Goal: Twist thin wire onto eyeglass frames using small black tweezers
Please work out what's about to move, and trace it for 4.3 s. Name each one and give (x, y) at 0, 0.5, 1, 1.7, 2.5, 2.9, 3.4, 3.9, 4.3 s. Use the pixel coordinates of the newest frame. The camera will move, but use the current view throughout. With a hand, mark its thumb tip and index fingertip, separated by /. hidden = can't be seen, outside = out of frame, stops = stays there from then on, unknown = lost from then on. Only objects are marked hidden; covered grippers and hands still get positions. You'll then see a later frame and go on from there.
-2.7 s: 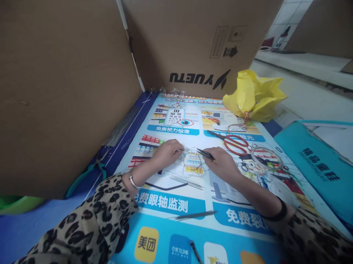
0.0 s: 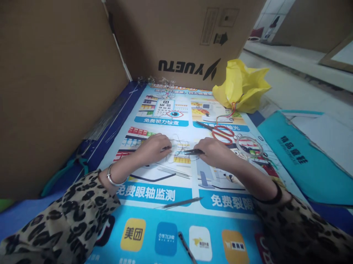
small black pliers-like tweezers: (194, 152) (192, 158) (199, 141) (194, 145) (191, 147) (223, 141) (215, 143) (225, 134) (225, 134)
left hand: (171, 151)/(171, 150) (171, 149)/(171, 150) (176, 145)/(177, 146) (182, 151)/(183, 154) (182, 156)/(182, 154) (182, 157)/(181, 155) (183, 157)/(182, 155) (197, 162)/(197, 161) (233, 169)/(228, 171)
right hand: (200, 152)/(197, 153) (202, 153)/(201, 155) (197, 147)/(200, 150) (192, 152)/(191, 155) (199, 151)/(199, 152) (227, 148)/(229, 148) (224, 148)/(223, 145) (232, 142)/(230, 142) (230, 143)/(227, 142)

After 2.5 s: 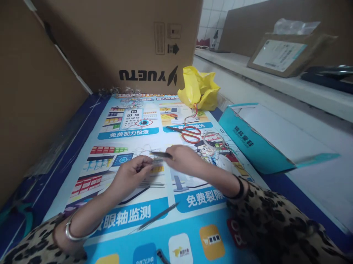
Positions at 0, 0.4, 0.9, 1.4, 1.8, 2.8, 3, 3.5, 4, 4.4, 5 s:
small black pliers-like tweezers: (162, 155) (191, 141) (185, 144) (191, 134) (191, 134) (182, 146) (177, 139) (169, 152) (166, 159) (168, 156) (166, 147)
short piece of thin wire: hidden hidden hidden hidden hidden (167, 158) (162, 158) (161, 163) (159, 162) (158, 160) (158, 154)
left hand: (152, 167)/(153, 164) (153, 167)/(153, 165) (154, 167)/(154, 165) (167, 168)/(169, 167) (200, 166)/(198, 168) (166, 161)/(163, 162) (159, 160)/(156, 159) (159, 167)/(158, 166) (156, 160)/(157, 167) (155, 158)/(158, 165) (155, 156)/(158, 156)
right hand: (169, 157)/(170, 157) (195, 146)/(198, 146) (193, 147)/(193, 144) (197, 141)/(197, 141) (196, 142)/(195, 141) (186, 149)/(188, 149) (173, 148)/(176, 153) (163, 161)/(165, 164) (161, 165)/(168, 170) (161, 163)/(164, 166) (159, 155)/(161, 157)

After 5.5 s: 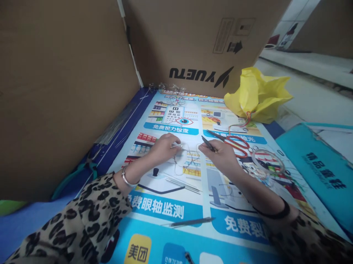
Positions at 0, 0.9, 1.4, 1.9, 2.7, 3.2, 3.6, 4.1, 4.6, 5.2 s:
small black pliers-like tweezers: (208, 144) (203, 150) (202, 155) (200, 158) (199, 159) (200, 159) (200, 157) (202, 158) stops
looped silver wire frame: (186, 158) (186, 160) (187, 161) (187, 163) (187, 164) (187, 164) (188, 165) (190, 169) stops
short piece of thin wire: (194, 149) (191, 150) (189, 152) (188, 152) (188, 154) (189, 154) (190, 154) (191, 155) stops
left hand: (179, 147)/(179, 144) (175, 149)/(176, 151) (182, 152)/(183, 154) (183, 154)/(184, 156) (184, 154)/(184, 156) (183, 155)/(184, 156) (185, 156)/(185, 156) (190, 163)/(187, 164) (191, 165)/(189, 168) (193, 164)/(190, 167)
right hand: (201, 147)/(201, 149) (196, 151)/(197, 153) (195, 155)/(194, 154) (196, 157)/(191, 156) (196, 159)/(191, 158) (197, 158)/(191, 157) (198, 158)/(193, 157) (197, 158)/(194, 156) stops

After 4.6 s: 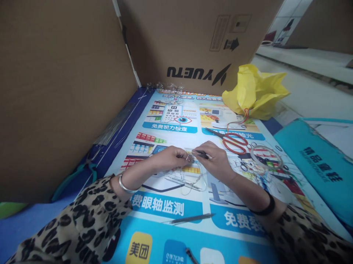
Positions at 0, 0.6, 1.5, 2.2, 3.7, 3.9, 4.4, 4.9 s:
left hand: (190, 163)/(188, 166) (192, 162)/(189, 165) (193, 161)/(187, 164) (189, 155)/(186, 159) (187, 159)/(187, 164) (187, 159)/(187, 164) (188, 161)/(187, 166) (191, 158)/(188, 163)
right hand: (196, 155)/(194, 153) (196, 154)/(194, 153) (197, 154)/(194, 153) (209, 154)/(206, 151) (209, 155)/(210, 158) (208, 154)/(209, 158) (205, 160)/(207, 161) (206, 158)/(207, 161)

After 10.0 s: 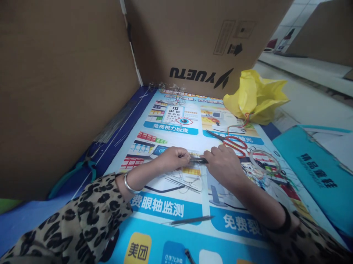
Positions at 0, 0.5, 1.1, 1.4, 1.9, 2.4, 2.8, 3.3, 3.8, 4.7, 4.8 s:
left hand: (190, 161)/(186, 164) (190, 161)/(186, 163) (190, 159)/(189, 163) (190, 160)/(189, 164) (190, 159)/(188, 163) (188, 152)/(184, 157) (190, 156)/(186, 160) (191, 155)/(187, 161) (192, 156)/(187, 163) stops
right hand: (209, 158)/(208, 159) (209, 159)/(209, 159) (211, 155)/(211, 158) (212, 156)/(210, 158) (210, 156)/(208, 157) (213, 154)/(212, 155) (213, 154)/(212, 156) (216, 156)/(216, 158) stops

